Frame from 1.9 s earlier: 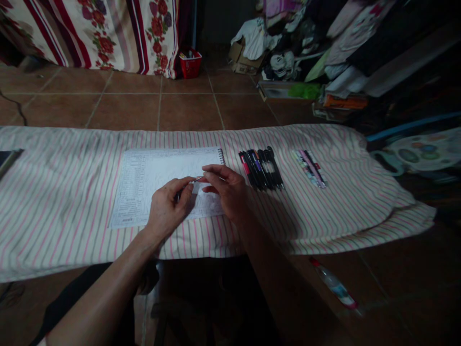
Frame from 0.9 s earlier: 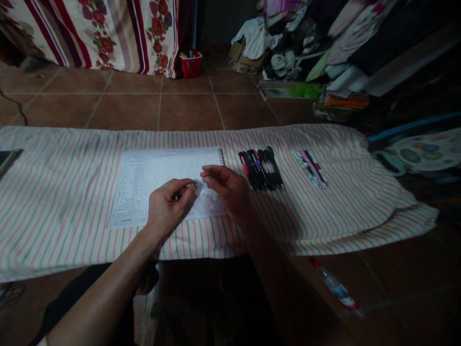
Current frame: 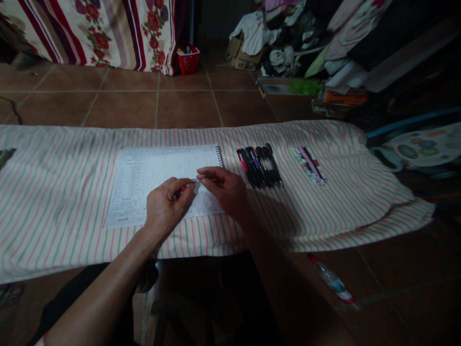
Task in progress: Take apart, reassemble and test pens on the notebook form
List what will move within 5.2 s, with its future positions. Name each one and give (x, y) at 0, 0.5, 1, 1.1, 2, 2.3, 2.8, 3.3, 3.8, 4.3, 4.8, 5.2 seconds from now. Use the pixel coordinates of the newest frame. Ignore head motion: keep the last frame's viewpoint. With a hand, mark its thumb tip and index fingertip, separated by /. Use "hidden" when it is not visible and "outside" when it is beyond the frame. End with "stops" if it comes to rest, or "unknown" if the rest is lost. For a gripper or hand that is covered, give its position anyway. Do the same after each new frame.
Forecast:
small silver pen tip: hidden hidden hidden hidden hidden hidden hidden (213, 172) (208, 174) (205, 177) stops
right hand: (202, 180)/(197, 172) (201, 182)/(194, 174) (199, 183)/(198, 165) (200, 183)/(199, 163) (217, 171)/(215, 163) (216, 173)/(212, 170) (210, 173)/(207, 172) (215, 167)/(213, 167) (211, 173)/(208, 170) (208, 176)/(204, 173) stops

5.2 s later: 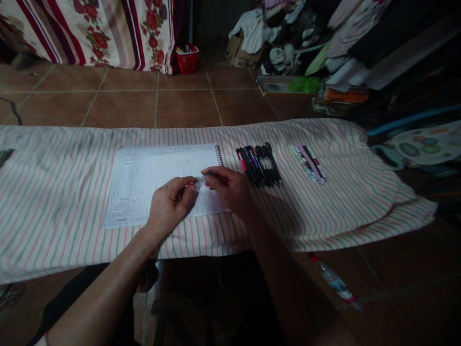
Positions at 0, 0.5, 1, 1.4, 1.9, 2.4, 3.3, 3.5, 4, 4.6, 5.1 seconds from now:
small silver pen tip: (202, 178) (202, 178) (202, 177) (202, 178) (202, 178) (202, 178) (198, 180) (198, 181) (198, 181) (198, 185) (198, 186)
right hand: (205, 178)/(201, 173) (205, 178)/(201, 173) (204, 178)/(201, 174) (204, 179)/(200, 174) (202, 180)/(201, 175) (204, 179)/(202, 173) (200, 182)/(197, 177) (201, 183)/(197, 178) (200, 184)/(197, 180) (200, 185)/(198, 186) (199, 184)/(203, 193)

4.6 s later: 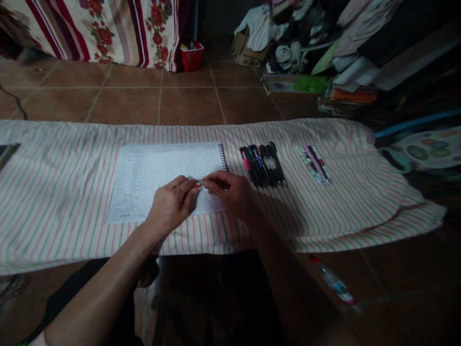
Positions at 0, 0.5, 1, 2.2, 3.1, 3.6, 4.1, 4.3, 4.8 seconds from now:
right hand: (203, 183)/(202, 183) (202, 182)/(206, 191) (204, 179)/(202, 173) (202, 182)/(201, 185) (203, 182)/(200, 180) (202, 183)/(200, 185) (203, 183)/(202, 183) (202, 184)/(201, 180) (203, 183)/(201, 179)

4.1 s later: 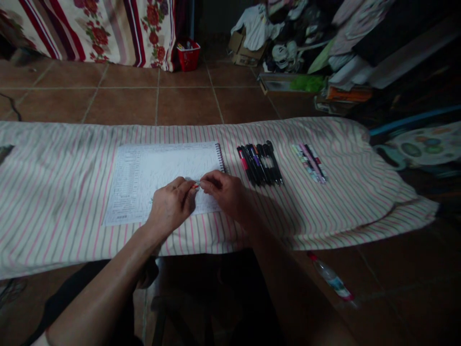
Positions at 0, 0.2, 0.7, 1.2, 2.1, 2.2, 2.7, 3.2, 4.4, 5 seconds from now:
blue patterned pen: (178, 190) (179, 190) (178, 190) (177, 190) (176, 190) (176, 190) (176, 190) (171, 181) (175, 178) (195, 178)
small silver pen tip: (198, 183) (199, 181) (198, 181) (198, 181) (198, 181) (198, 181) (198, 181) (184, 164) (159, 155) (173, 156)
left hand: (195, 188)/(195, 187) (194, 187)/(195, 186) (193, 186)/(195, 185) (195, 188)/(195, 186) (194, 188)/(195, 185) (194, 188)/(195, 185) (194, 188)/(195, 185) (183, 175)/(186, 173) (166, 163)/(172, 160) (183, 170)/(189, 169)
right hand: (200, 183)/(200, 183) (200, 184)/(199, 180) (200, 183)/(199, 179) (201, 183)/(200, 182) (200, 182)/(200, 182) (200, 182)/(200, 183) (200, 182)/(201, 183) (204, 177)/(204, 164) (180, 205)/(172, 183) (182, 177)/(179, 168)

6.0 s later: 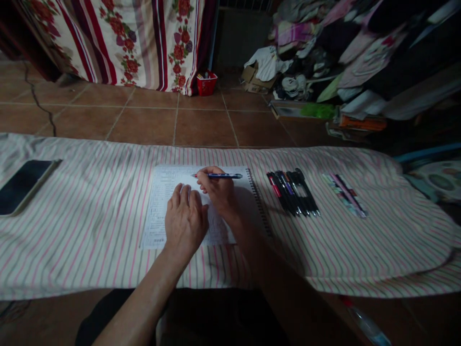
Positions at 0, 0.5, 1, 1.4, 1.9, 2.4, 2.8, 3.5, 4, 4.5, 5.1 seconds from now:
blue patterned pen: (218, 176) (207, 172) (206, 172) (210, 171) (219, 172) (263, 182) (319, 179) (310, 188) (310, 189) (311, 192) (306, 192)
small silver pen tip: (194, 176) (187, 175) (186, 175) (189, 174) (194, 175) (236, 181) hidden hidden hidden hidden hidden
right hand: (198, 171)/(199, 174) (190, 172)/(190, 176) (189, 172)/(189, 175) (192, 169)/(192, 172) (199, 169)/(199, 175) (242, 178)/(241, 181) (295, 187)/(294, 198) (308, 194)/(318, 207) (311, 196)/(309, 195) (317, 196)/(312, 193) (312, 198)/(306, 190)

